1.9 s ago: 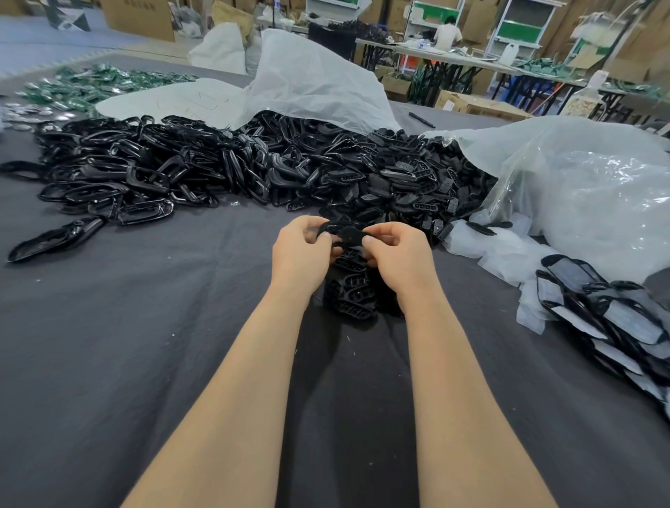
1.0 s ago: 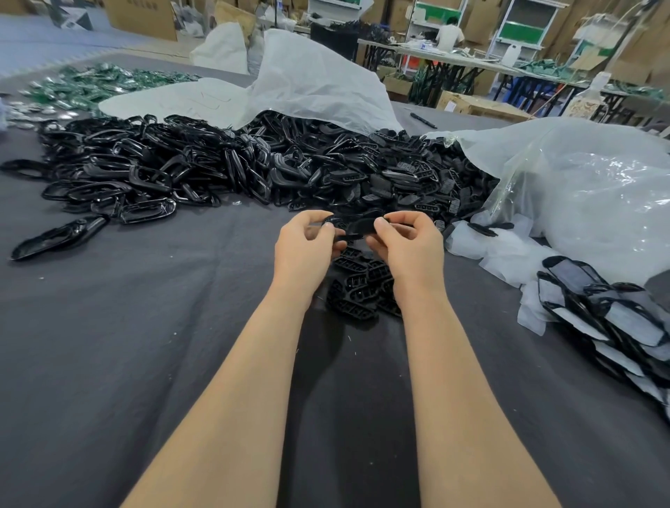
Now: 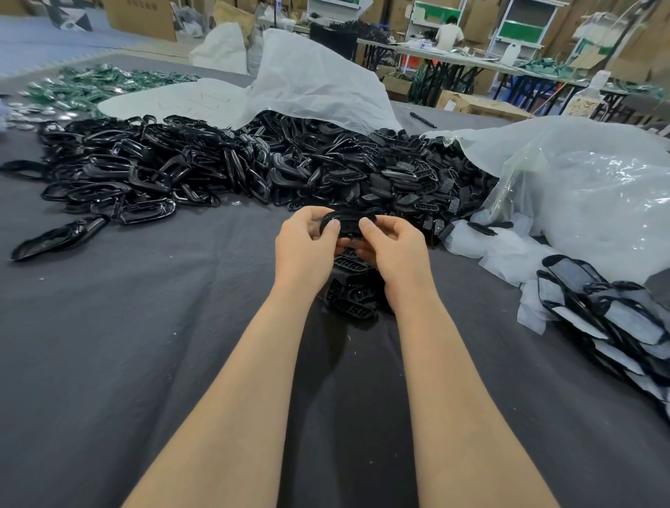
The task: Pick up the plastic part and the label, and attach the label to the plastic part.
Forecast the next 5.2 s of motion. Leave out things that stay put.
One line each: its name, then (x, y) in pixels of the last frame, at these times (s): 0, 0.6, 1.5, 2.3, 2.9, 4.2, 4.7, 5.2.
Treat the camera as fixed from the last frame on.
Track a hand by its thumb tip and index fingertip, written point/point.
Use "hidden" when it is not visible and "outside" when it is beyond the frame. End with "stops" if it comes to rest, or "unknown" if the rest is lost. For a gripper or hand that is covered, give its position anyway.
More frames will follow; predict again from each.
black oval plastic part: (347, 224) (347, 232) (305, 201) (312, 202) (316, 203) (337, 213) (338, 214) (334, 211)
translucent white label: hidden hidden hidden hidden (444, 222) (370, 215) (350, 221) (379, 215)
left hand: (333, 218)/(337, 209) (337, 226)/(329, 225) (290, 204)/(284, 203) (298, 205)/(291, 203) (302, 206)/(294, 203) (319, 208)/(317, 207) (329, 210)/(326, 207) (319, 208)/(318, 206)
right hand: (361, 219)/(368, 217) (360, 227)/(370, 230) (403, 225)/(407, 210) (411, 241)/(453, 251) (435, 220)/(449, 220) (368, 207)/(373, 210) (362, 212)/(354, 211) (384, 209)/(385, 206)

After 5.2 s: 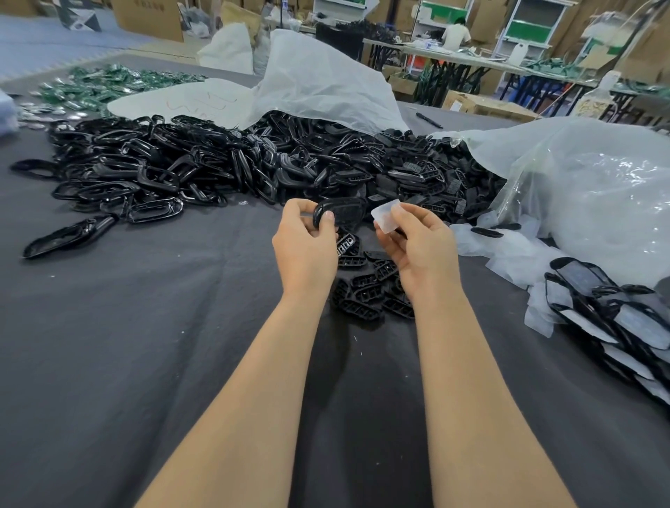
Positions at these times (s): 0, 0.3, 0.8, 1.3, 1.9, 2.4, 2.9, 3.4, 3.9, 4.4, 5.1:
black oval plastic part: (340, 212) (342, 214) (349, 214) (353, 217) (360, 220) (362, 221) (352, 217) (354, 215) (354, 218) (352, 223) (347, 219)
translucent white label: (385, 216) (379, 217) (356, 212) (358, 217) (365, 220) (367, 222) (354, 217) (358, 215) (358, 218) (356, 222) (349, 218)
left hand: (325, 208)/(325, 207) (328, 209)/(328, 208) (340, 216)/(336, 212) (343, 214)/(343, 208) (348, 216)/(349, 207) (350, 218)/(352, 210) (336, 218)/(334, 212) (344, 209)/(342, 210) (344, 212)/(345, 209) (350, 224)/(344, 217) (344, 224)/(338, 216)
right hand: (391, 210)/(392, 207) (389, 217)/(392, 209) (372, 210)/(371, 210) (372, 214)/(373, 214) (374, 222)/(375, 214) (375, 226)/(380, 218) (366, 218)/(377, 205) (369, 217)/(375, 205) (373, 216)/(370, 211) (373, 218)/(368, 213) (370, 213)/(366, 199)

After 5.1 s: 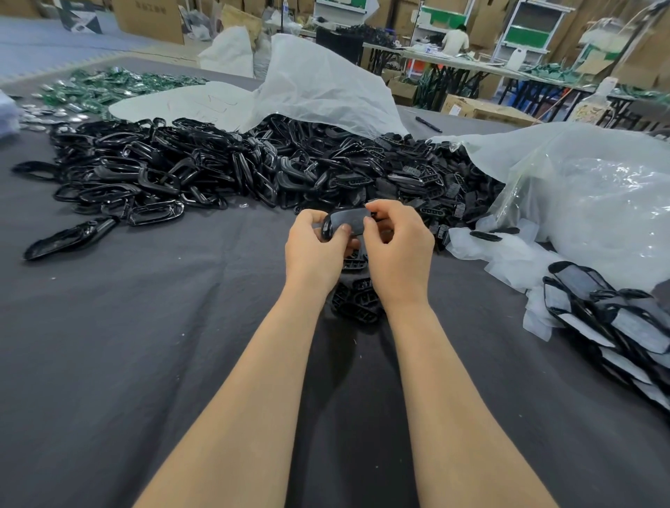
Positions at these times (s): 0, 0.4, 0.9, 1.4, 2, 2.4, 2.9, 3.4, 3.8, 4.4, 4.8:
black oval plastic part: (348, 222) (348, 222) (348, 219) (348, 220) (329, 219) (335, 220) (351, 222) (355, 227) (355, 228) (347, 228) (355, 226)
translucent white label: (350, 221) (350, 221) (350, 217) (351, 216) (332, 216) (337, 218) (353, 221) (358, 226) (357, 227) (349, 227) (358, 225)
left hand: (345, 227)/(338, 219) (345, 224)/(338, 217) (346, 221)/(345, 209) (351, 219)/(360, 210) (335, 217)/(335, 205) (334, 217)/(337, 203) (345, 224)/(357, 213) (351, 227)/(365, 216) (352, 230)/(358, 216) (344, 222)/(350, 216) (350, 228)/(351, 214)
right hand: (370, 216)/(367, 203) (364, 217)/(371, 208) (368, 214)/(371, 206) (358, 216)/(365, 206) (342, 216)/(340, 216) (354, 217)/(351, 213) (370, 216)/(370, 217) (369, 224)/(369, 219) (368, 226)/(366, 223) (366, 223)/(357, 224) (371, 224)/(368, 223)

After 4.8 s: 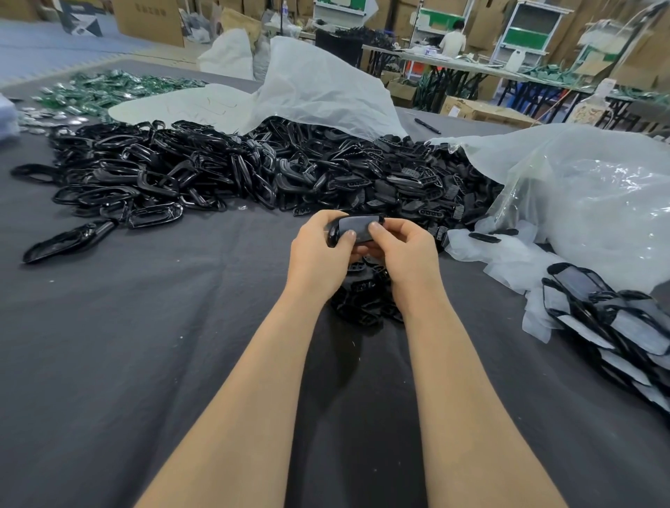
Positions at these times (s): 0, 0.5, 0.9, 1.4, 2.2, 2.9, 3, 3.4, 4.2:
left hand: (349, 230)/(350, 216) (351, 234)/(350, 218) (346, 234)/(350, 221) (359, 236)/(358, 226) (357, 235)/(356, 223) (350, 230)/(347, 217) (349, 221)/(345, 217) (334, 221)/(340, 218) (338, 232)/(341, 213)
right hand: (369, 226)/(367, 225) (362, 230)/(366, 226) (362, 238)/(364, 227) (359, 228)/(358, 225) (361, 226)/(361, 222) (374, 222)/(365, 221) (371, 223)/(364, 221) (362, 228)/(363, 222) (372, 238)/(369, 229)

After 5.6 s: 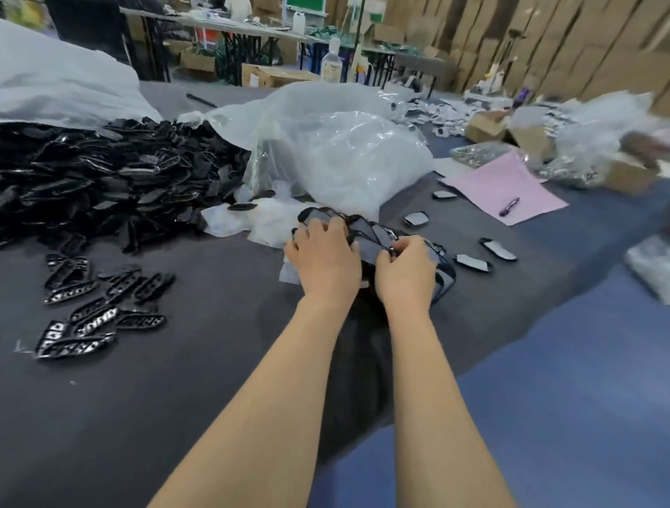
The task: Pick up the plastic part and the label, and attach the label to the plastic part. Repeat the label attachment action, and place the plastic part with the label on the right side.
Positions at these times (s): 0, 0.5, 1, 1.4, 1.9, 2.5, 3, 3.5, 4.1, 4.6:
glossy black plastic frame: hidden hidden hidden hidden outside (23, 252) outside outside (29, 255) (11, 258)
black ribbed plastic insert: hidden hidden hidden hidden hidden hidden (92, 288) (75, 237) (53, 240) (57, 243)
left hand: (351, 236)/(337, 228) (275, 208)/(270, 202) outside outside outside outside/(32, 250) outside outside (27, 262)/outside outside
right hand: (386, 248)/(394, 245) (294, 219)/(297, 222) outside outside outside (40, 259)/(25, 241) (74, 293)/(84, 282) (87, 228)/(79, 241) (66, 235)/(60, 237) (72, 249)/(66, 238)

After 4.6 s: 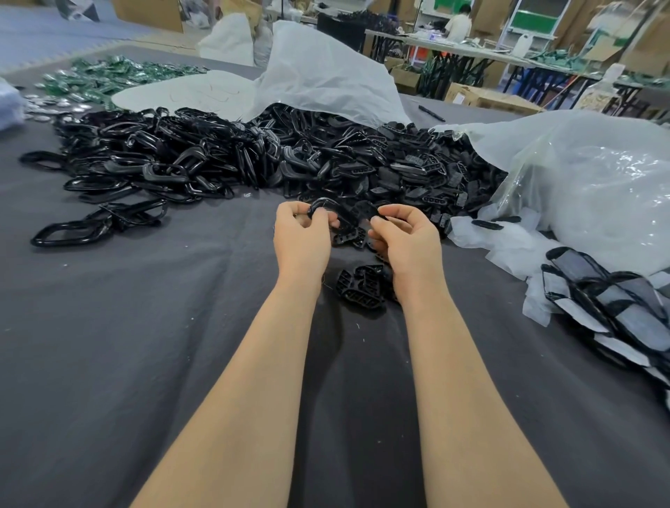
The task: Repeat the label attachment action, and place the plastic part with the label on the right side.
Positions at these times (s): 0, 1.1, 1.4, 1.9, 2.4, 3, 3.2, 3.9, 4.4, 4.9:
glossy black plastic frame: (335, 213) (339, 211) (340, 209) (350, 209) (348, 206) (360, 208) (362, 211) (365, 210) (366, 214) (362, 225)
black ribbed plastic insert: (367, 212) (372, 206) (376, 205) (377, 205) (386, 212) (367, 212) (365, 213) (367, 212) (366, 218) (364, 227)
left hand: (320, 212)/(314, 205) (324, 212)/(327, 201) (321, 211)/(319, 196) (335, 209)/(336, 194) (327, 207)/(331, 193) (338, 211)/(342, 203) (344, 210)/(350, 200) (351, 206)/(353, 202) (351, 217)/(357, 206) (353, 220)/(356, 215)
right hand: (372, 219)/(377, 210) (379, 218)/(380, 213) (381, 218)/(387, 205) (384, 219)/(389, 210) (387, 212)/(390, 200) (381, 205)/(382, 201) (380, 210)/(381, 206) (382, 207)/(381, 203) (381, 212)/(388, 206) (377, 220)/(386, 218)

